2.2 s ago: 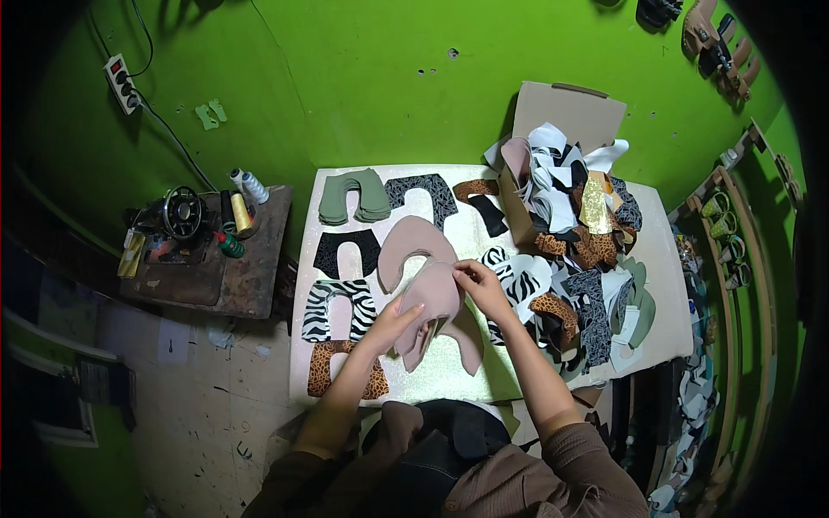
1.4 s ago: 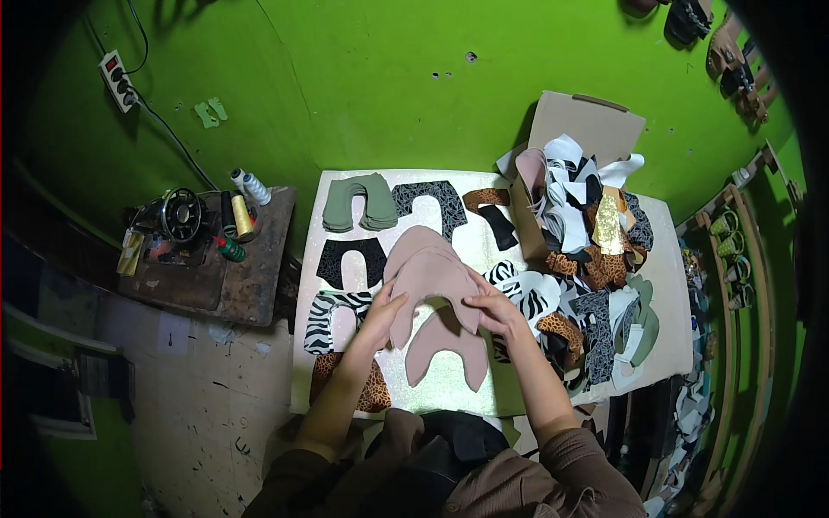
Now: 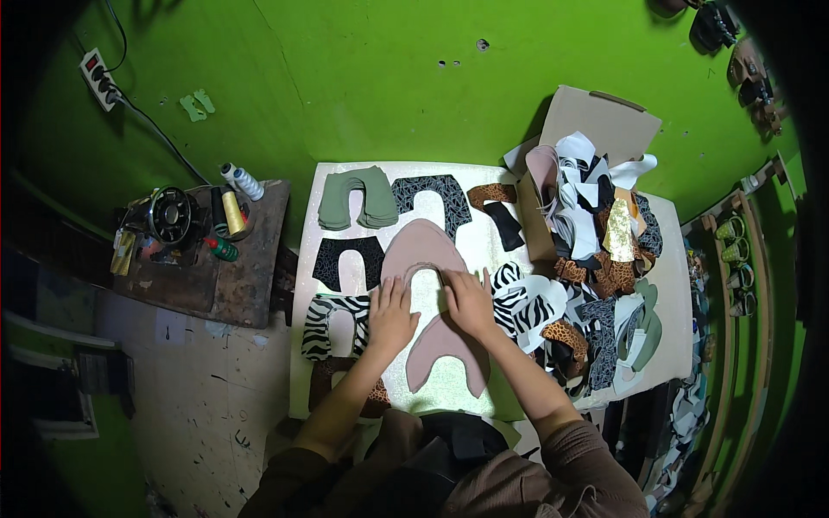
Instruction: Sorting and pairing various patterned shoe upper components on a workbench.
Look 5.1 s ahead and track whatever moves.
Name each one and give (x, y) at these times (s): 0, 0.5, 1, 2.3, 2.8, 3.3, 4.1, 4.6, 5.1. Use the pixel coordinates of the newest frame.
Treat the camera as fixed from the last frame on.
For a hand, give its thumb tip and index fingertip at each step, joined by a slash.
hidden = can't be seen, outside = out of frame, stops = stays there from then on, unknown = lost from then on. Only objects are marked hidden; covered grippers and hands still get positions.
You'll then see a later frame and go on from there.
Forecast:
stack of pink U-shaped shoe uppers: (446, 341) (439, 337) (445, 343) (434, 337) (427, 323) (431, 326) (435, 314) (425, 275) (417, 247)
left hand: (417, 313)/(407, 286) (427, 334)/(428, 316) (432, 346)/(431, 328) (415, 319)/(443, 325) (393, 306)/(423, 307) (402, 303)/(431, 306) (418, 321)/(432, 311) (402, 290)/(407, 281) (392, 260)/(385, 242)
right hand: (446, 293)/(448, 272) (452, 330)/(449, 306) (460, 337)/(462, 327) (465, 323)/(466, 308) (473, 327)/(471, 318) (464, 324)/(462, 315) (458, 322)/(449, 311) (448, 286)/(447, 272) (443, 256)/(447, 240)

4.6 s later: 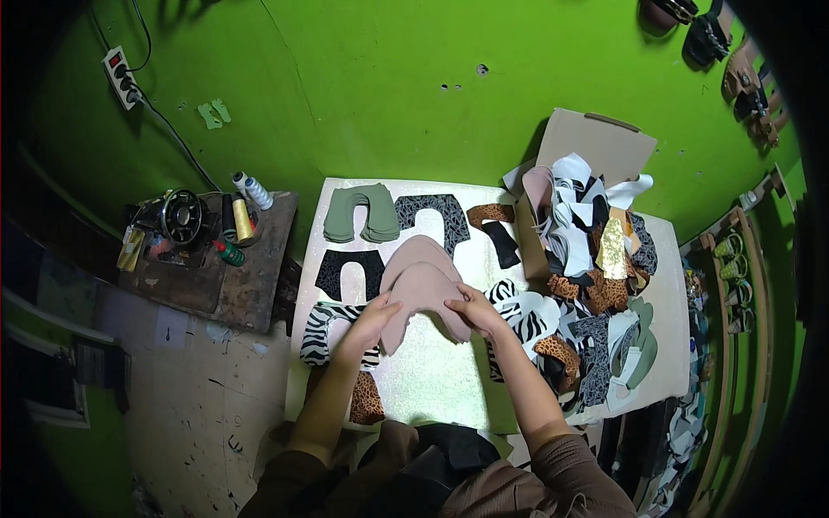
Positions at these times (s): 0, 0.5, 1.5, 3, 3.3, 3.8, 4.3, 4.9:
stack of pink U-shaped shoe uppers: (424, 290) (418, 263) (416, 260) (425, 262) stops
left hand: (401, 303)/(406, 295) (393, 274)/(387, 257) (395, 265)/(398, 260) (412, 298)/(404, 277) (435, 334)/(426, 327) (488, 348)/(482, 347) (559, 342)/(557, 338) (580, 307)/(578, 300)
right hand: (445, 301)/(445, 288) (442, 273)/(447, 257) (438, 267)/(435, 259) (429, 298)/(436, 272) (449, 336)/(448, 334) (512, 352)/(501, 351) (600, 353)/(591, 348) (580, 300)/(590, 273)

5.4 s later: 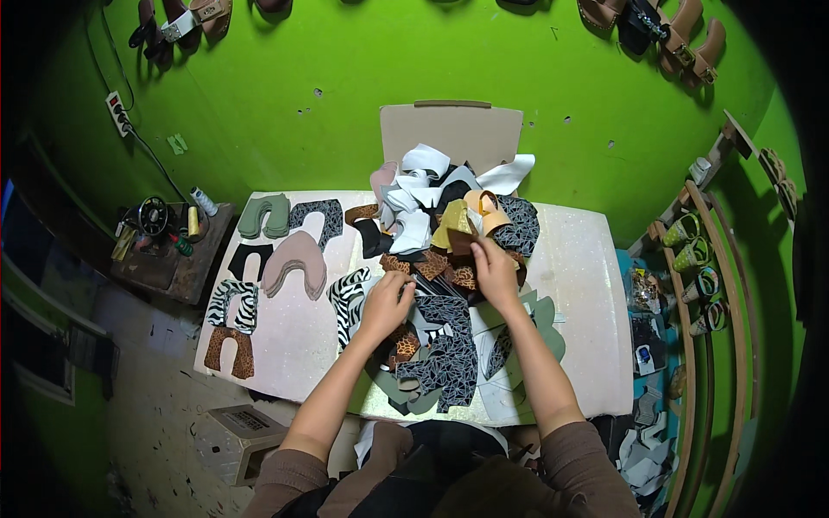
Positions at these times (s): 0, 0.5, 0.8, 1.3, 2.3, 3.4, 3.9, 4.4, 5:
bunch of leopard-print shoe uppers: (456, 265) (441, 282) (440, 302) (449, 288) (455, 253) (423, 275) (422, 297) (371, 281) (376, 283)
left hand: (413, 286)/(409, 283) (406, 274)/(427, 289) (433, 310)/(436, 294) (423, 306)/(424, 298) (396, 292)/(396, 283) (420, 268)/(430, 264) (426, 287)/(425, 286) (359, 270)/(370, 270) (362, 266)/(375, 249)
right hand: (474, 248)/(474, 243) (457, 288)/(455, 280) (440, 325)/(436, 314) (461, 280)/(467, 255) (480, 265)/(471, 239) (453, 286)/(436, 266) (436, 304)/(427, 273) (446, 321)/(439, 301) (452, 263)/(450, 251)

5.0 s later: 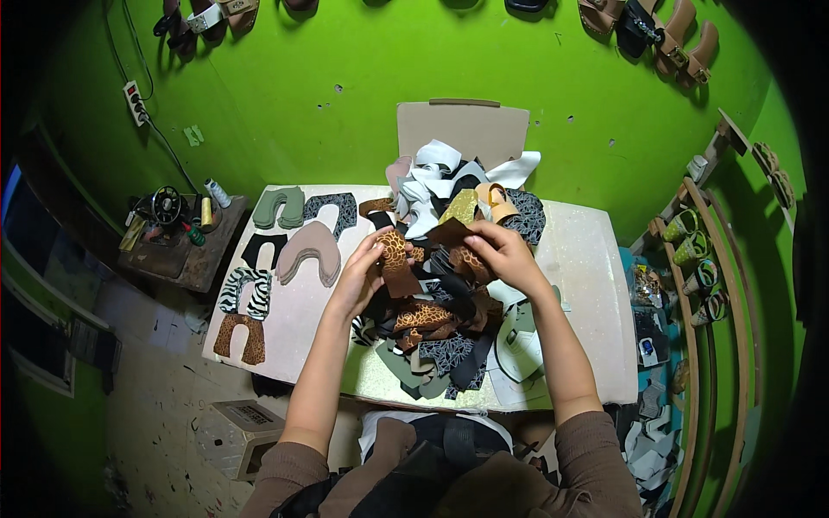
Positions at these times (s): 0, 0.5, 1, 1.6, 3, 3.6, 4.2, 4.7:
bunch of leopard-print shoe uppers: (398, 256) (422, 240) (388, 221) (425, 230) (429, 255) (436, 265) (426, 250) (334, 287)
left hand: (383, 245)/(394, 230) (411, 243)/(405, 224) (385, 214)/(370, 204) (387, 209)/(406, 208) (441, 263)/(444, 230) (418, 246)/(428, 209) (389, 252)/(386, 229) (316, 295)/(327, 293)
right hand: (468, 241)/(465, 232) (435, 240)/(433, 226) (446, 280)/(444, 266) (476, 238)/(472, 236) (441, 257)/(440, 240) (450, 284)/(445, 271) (450, 271)/(440, 246) (365, 288)/(360, 284)

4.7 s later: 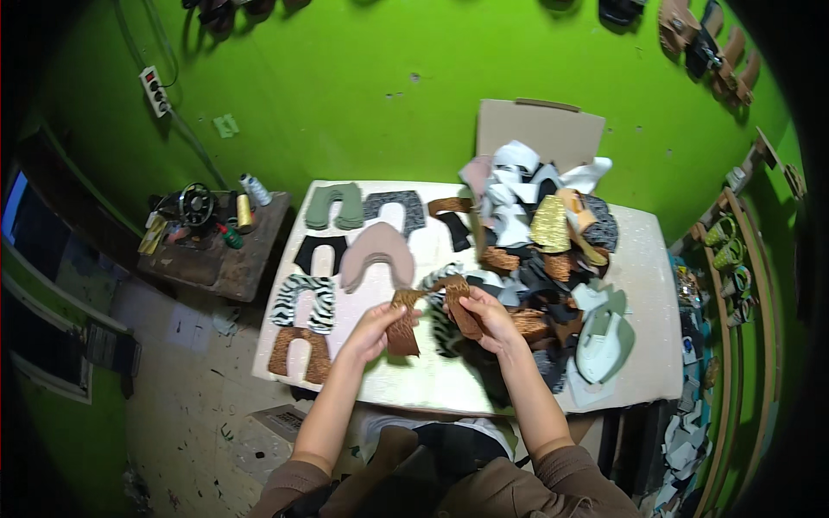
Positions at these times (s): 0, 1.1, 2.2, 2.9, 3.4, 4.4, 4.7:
bunch of leopard-print shoe uppers: (430, 299) (310, 338) stops
bunch of leopard-print shoe uppers: hidden (524, 322) (524, 322) (524, 322) (538, 316) (547, 288) (539, 291)
left hand: (402, 306)/(411, 303) (293, 342)/(296, 339) (328, 361)/(326, 339) (505, 326)/(509, 316) (532, 302)/(534, 294) (542, 302)/(534, 284) (518, 288)/(513, 271)
right hand: (461, 298)/(452, 293) (342, 356)/(347, 354) (346, 363)/(346, 351) (555, 302)/(560, 285) (555, 302)/(557, 292) (567, 281)/(564, 273) (570, 280)/(562, 274)

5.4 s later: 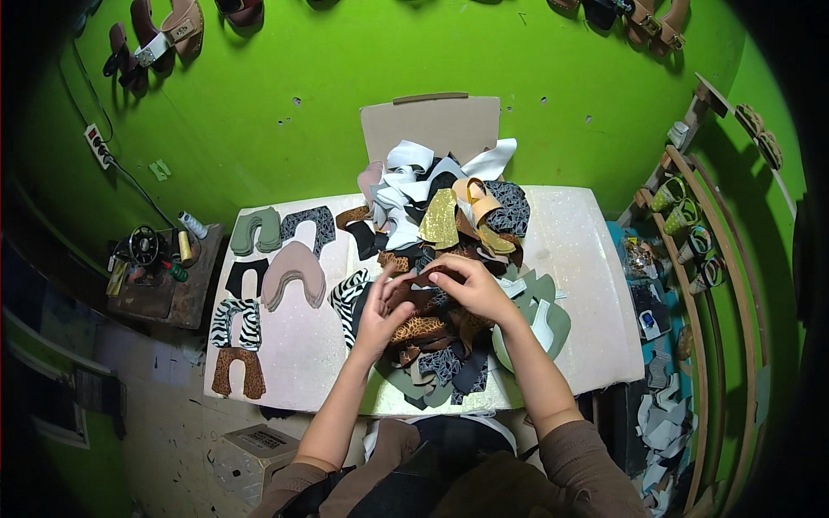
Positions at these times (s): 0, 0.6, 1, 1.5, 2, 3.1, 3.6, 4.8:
bunch of leopard-print shoe uppers: (418, 287) (390, 286) (359, 281) (355, 281) (399, 248) (403, 278) (369, 288) (260, 360)
left hand: (404, 300)/(385, 264) (367, 287)/(377, 282) (345, 272)/(360, 271) (339, 270)/(355, 265) (358, 263)/(376, 257) (394, 276)/(410, 275) (341, 280)/(357, 286) (233, 362)/(235, 366)
right hand: (434, 277)/(427, 271) (427, 272)/(421, 271) (427, 322)/(432, 310) (458, 249)/(453, 238) (450, 227)/(438, 221) (415, 279)/(421, 270) (382, 313)/(379, 297) (274, 365)/(280, 373)

